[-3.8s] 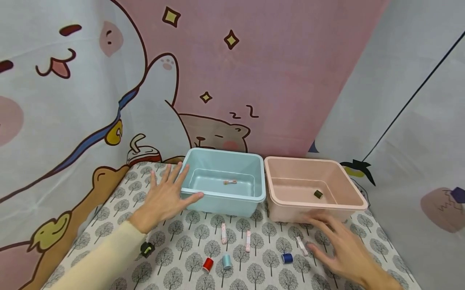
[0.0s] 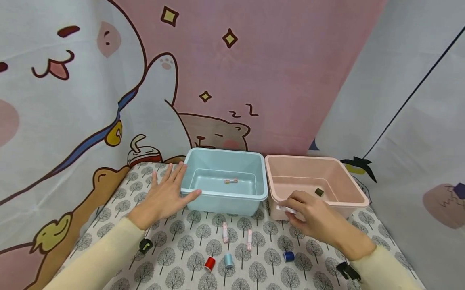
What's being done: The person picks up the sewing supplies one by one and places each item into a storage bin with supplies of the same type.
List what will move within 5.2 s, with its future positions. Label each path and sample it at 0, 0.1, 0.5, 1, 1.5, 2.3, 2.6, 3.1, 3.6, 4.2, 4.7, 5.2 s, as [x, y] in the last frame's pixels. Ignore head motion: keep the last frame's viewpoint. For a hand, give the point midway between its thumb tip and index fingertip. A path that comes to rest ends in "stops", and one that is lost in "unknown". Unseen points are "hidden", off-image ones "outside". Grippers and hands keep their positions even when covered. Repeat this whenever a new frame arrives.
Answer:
pale pink and white clip: [286, 209] [286, 206] [278, 191] [271, 174] [260, 161] [246, 150] [246, 150] [248, 186] stops
right hand: [289, 212] [287, 208] [281, 193] [274, 176] [264, 162] [249, 150] [249, 150] [253, 152] [255, 156] [257, 165] [260, 175] [268, 186]

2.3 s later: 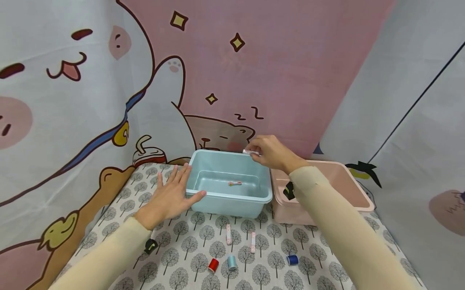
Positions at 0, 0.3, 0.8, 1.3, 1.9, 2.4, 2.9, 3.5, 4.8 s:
pale pink and white clip: [251, 152] [251, 152] [252, 188] stops
right hand: [254, 153] [254, 152] [257, 154] [260, 159] [261, 167] [265, 177] [272, 189] [286, 206] [293, 248]

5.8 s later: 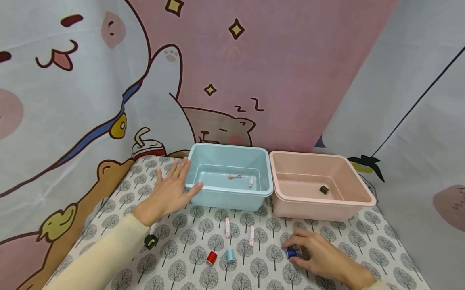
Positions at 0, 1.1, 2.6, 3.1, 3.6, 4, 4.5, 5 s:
dark blue thread spool: [291, 252] [291, 250] [300, 224] [305, 213] [311, 198] [312, 190] [315, 183] [315, 175]
right hand: [290, 256] [290, 253] [301, 226] [306, 216] [312, 202] [314, 193] [317, 186] [317, 178]

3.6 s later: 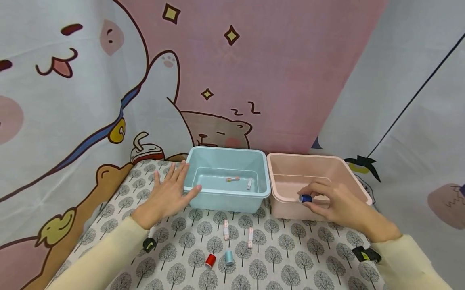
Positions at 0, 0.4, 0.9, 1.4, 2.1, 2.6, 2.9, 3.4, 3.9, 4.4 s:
dark blue thread spool: [306, 198] [306, 190] [309, 182] [309, 175] [309, 166] [311, 160] [312, 159] [313, 158] [293, 185] [293, 185]
right hand: [308, 203] [310, 194] [313, 186] [314, 179] [313, 169] [315, 163] stops

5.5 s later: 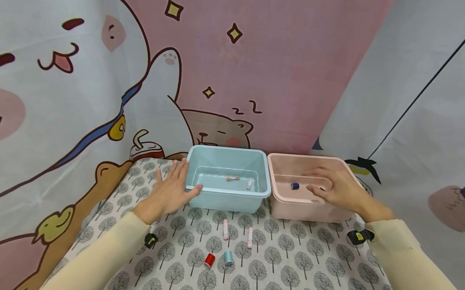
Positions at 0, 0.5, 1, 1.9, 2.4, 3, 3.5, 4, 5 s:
pale pink and white clip: [250, 238] [250, 238] [250, 238] [250, 238] [250, 238] [249, 239] [247, 240] [246, 239] [245, 228]
right hand: [311, 183] [298, 201] [284, 218] [259, 238] [253, 245] [251, 244] [251, 244] [251, 243] [251, 231]

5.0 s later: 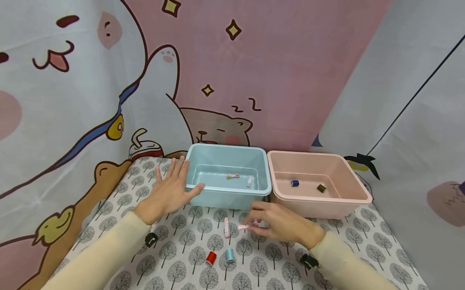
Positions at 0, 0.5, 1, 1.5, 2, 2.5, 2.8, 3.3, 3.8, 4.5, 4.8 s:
pale pink and white clip: [246, 226] [245, 212] [244, 196] [244, 183] [241, 172] [236, 165] [232, 162] [225, 153] [220, 152] [215, 175] [215, 175]
right hand: [252, 230] [251, 216] [250, 200] [250, 187] [247, 175] [241, 168] [236, 164] [229, 156] [223, 153] stops

